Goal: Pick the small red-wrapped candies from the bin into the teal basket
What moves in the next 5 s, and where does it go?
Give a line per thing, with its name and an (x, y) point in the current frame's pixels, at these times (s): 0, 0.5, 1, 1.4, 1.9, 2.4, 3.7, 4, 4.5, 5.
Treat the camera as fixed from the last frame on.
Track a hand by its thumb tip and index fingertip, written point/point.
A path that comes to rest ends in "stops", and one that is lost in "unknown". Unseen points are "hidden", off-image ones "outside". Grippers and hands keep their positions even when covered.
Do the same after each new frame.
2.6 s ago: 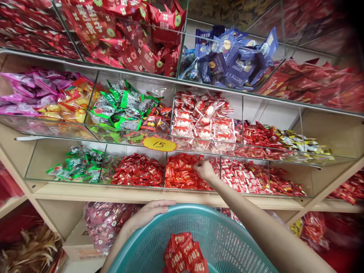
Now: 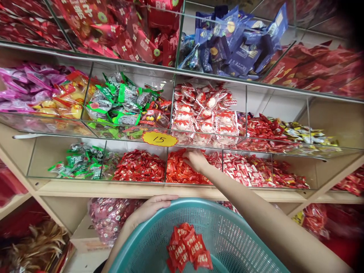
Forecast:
teal plastic basket: hidden (201, 247) (197, 252) (196, 251) (196, 250) (195, 248) (200, 251) (203, 254) (199, 256) (197, 254)
small red-wrapped candy: hidden (190, 157) (202, 217) (203, 227) stops
small red-wrapped candy: hidden hidden hidden hidden hidden hidden hidden (206, 188) (218, 244) (214, 242)
right hand: (185, 160)/(185, 160) (190, 157)/(190, 159) (212, 213)/(214, 222) (210, 224)/(212, 233) (208, 227)/(209, 237) (208, 219)/(213, 234) (191, 161)/(190, 163) (209, 178)/(206, 183) (223, 232)/(225, 241) (218, 232)/(219, 242)

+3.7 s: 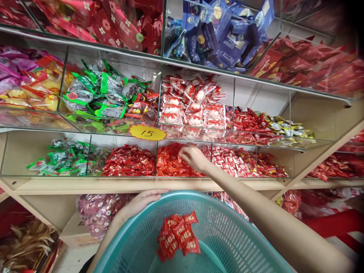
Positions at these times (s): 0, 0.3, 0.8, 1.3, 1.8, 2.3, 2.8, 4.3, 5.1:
teal plastic basket: (188, 238) (190, 240) (186, 243) (184, 241) (186, 237) (179, 230) (173, 224) (174, 218) (170, 224)
small red-wrapped candy: hidden (188, 180) (203, 230) (199, 229) (198, 230) (193, 236) (193, 236) (193, 236) hidden
small red-wrapped candy: hidden hidden hidden hidden hidden hidden hidden (177, 168) (188, 212)
left hand: (161, 198)/(168, 191) (161, 198)/(168, 190) (161, 198)/(167, 190) (161, 198)/(168, 190) (161, 199)/(168, 191) (158, 202)/(166, 195) (150, 201)/(158, 192) (150, 190)/(157, 182) (150, 189)/(158, 182)
right hand: (181, 155)/(180, 157) (196, 170)/(194, 175) (210, 220)/(211, 228) (205, 220)/(206, 229) (206, 222)/(204, 230) (200, 198)/(202, 207) (181, 165)/(180, 168) (180, 166)/(181, 170) (193, 210)/(195, 211)

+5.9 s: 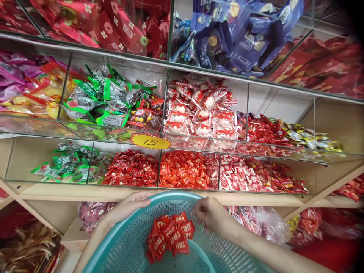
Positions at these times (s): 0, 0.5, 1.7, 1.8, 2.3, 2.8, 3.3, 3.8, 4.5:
small red-wrapped candy: hidden hidden hidden hidden hidden hidden (176, 159) (176, 209) (173, 210)
right hand: (195, 209)/(197, 217) (187, 170)/(189, 169) (187, 213)/(187, 221) (186, 212)/(187, 220) (177, 176)/(180, 185) (171, 159)/(172, 165) (177, 159)/(176, 164) (184, 206)/(186, 215) (179, 206)/(180, 216)

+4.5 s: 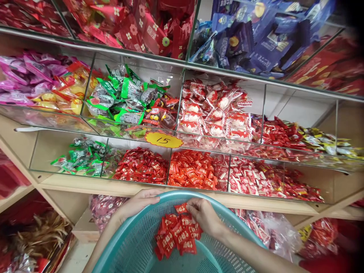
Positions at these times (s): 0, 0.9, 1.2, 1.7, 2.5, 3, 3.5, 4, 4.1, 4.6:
small red-wrapped candy: hidden hidden hidden (192, 197) (186, 215) stops
small red-wrapped candy: hidden hidden hidden hidden hidden hidden hidden hidden (180, 170) (193, 188)
right hand: (187, 205)/(188, 215) (174, 161)/(176, 162) (176, 159)/(175, 162) (202, 194)/(202, 197) (193, 213)/(195, 219) (193, 198)/(195, 207) (178, 172)/(182, 173) (177, 171)/(180, 171) (179, 169)/(180, 171) (202, 188)/(203, 192)

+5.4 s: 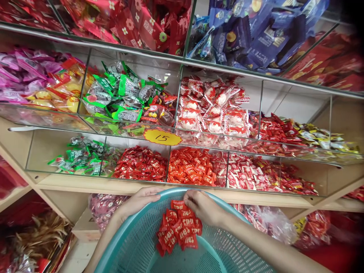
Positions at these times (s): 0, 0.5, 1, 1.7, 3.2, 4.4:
teal plastic basket: (185, 237) (185, 234) (190, 229) (190, 226) (190, 229) (194, 228)
right hand: (187, 200)/(188, 206) (184, 196)/(185, 198) (196, 164)/(190, 162) (194, 167)/(189, 163) (199, 195)/(201, 201) (198, 171)/(201, 172)

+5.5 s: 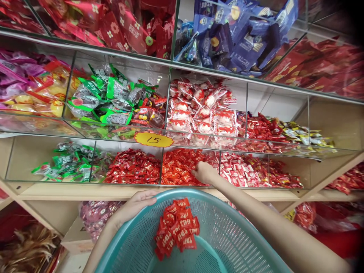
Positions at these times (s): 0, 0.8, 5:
right hand: (193, 171)/(196, 170) (190, 181)/(192, 186) (200, 183)/(199, 189)

